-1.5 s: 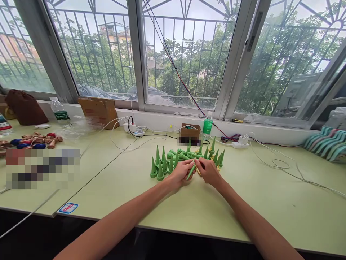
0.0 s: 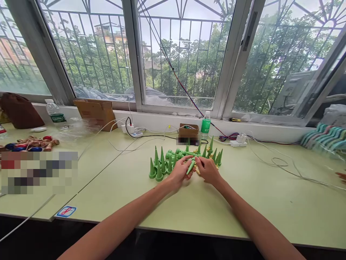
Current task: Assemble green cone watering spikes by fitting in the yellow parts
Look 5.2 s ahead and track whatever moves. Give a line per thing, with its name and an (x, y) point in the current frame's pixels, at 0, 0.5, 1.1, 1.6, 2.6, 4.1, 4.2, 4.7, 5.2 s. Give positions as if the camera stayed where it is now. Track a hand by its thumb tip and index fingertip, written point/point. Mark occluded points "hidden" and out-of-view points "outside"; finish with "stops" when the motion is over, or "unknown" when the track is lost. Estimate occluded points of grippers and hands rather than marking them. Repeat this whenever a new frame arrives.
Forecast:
green cone watering spike: (191, 167) (189, 164) (190, 165) (188, 165) (188, 164) (185, 162) (185, 162) (187, 161) (188, 161)
left hand: (194, 159)/(195, 157) (198, 163)/(193, 168) (191, 170)/(187, 171) (189, 170)/(186, 170) (192, 168)/(189, 170) (192, 161)/(190, 163) (192, 161)/(190, 164) (193, 162)/(191, 164) (195, 163)/(194, 165)
right hand: (196, 158)/(200, 168) (198, 154)/(206, 168) (198, 165)/(197, 167) (197, 166)/(193, 167) (196, 164)/(196, 168) (198, 157)/(195, 161) (198, 158)/(195, 162) (197, 158)/(196, 164) (196, 160)/(196, 164)

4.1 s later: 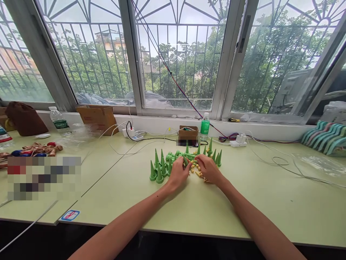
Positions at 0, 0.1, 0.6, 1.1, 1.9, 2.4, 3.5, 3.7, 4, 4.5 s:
right hand: (198, 159)/(195, 162) (198, 159)/(195, 163) (197, 160)/(196, 166) (196, 161)/(196, 165) (195, 161)/(195, 165) (195, 160)/(197, 167) (195, 160)/(200, 169) (195, 160)/(195, 165) (195, 160)/(199, 168) (195, 161)/(196, 166)

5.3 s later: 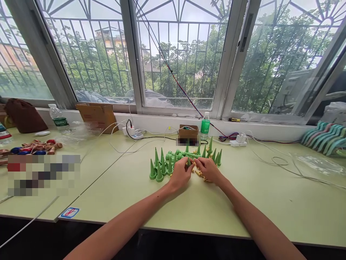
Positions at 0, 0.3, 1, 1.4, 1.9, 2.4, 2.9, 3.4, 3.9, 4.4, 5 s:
right hand: (195, 159)/(199, 169) (194, 161)/(194, 163) (195, 161)/(195, 163) (195, 160)/(199, 168) (195, 162)/(195, 165) (195, 161)/(201, 169) (195, 161)/(194, 165) stops

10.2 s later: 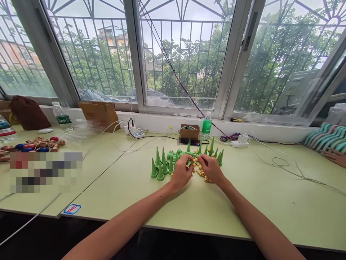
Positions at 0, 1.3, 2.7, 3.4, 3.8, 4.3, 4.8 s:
green cone watering spike: (189, 163) (192, 163) (230, 156) (222, 164) stops
left hand: (193, 163)/(194, 162) (195, 168)/(194, 158) (199, 164)/(197, 168) (199, 166)/(198, 171) (199, 166)/(199, 171) (196, 168)/(196, 169) (193, 170)/(195, 166)
right hand: (198, 157)/(202, 166) (193, 163)/(192, 164) (236, 144)/(234, 151) (225, 154)/(225, 159) (222, 151)/(224, 158) (226, 145)/(223, 152) (201, 162)/(195, 158)

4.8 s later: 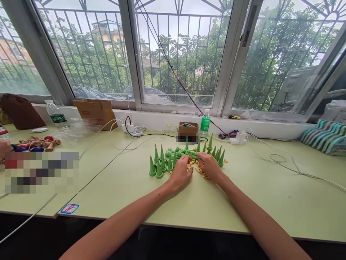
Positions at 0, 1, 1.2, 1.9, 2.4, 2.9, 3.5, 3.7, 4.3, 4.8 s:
green cone watering spike: hidden hidden hidden hidden (197, 156) (197, 155) (196, 158) (194, 159) (194, 164) (193, 167)
left hand: (191, 168)/(194, 163) (195, 170)/(196, 169) (194, 167)/(196, 161) (192, 164)/(189, 152) (192, 166)/(188, 154) (192, 167)/(192, 157) (197, 165)/(195, 158) (197, 165)/(197, 160) (196, 170)/(193, 169) (196, 174)/(192, 172)
right hand: (199, 159)/(194, 156) (202, 163)/(195, 159) (200, 163)/(196, 161) (199, 161)/(197, 160) (201, 162)/(197, 162) (198, 156)/(195, 156) (198, 153)/(197, 153) (197, 154)/(197, 154) (198, 158)/(198, 160) (198, 168)/(198, 170)

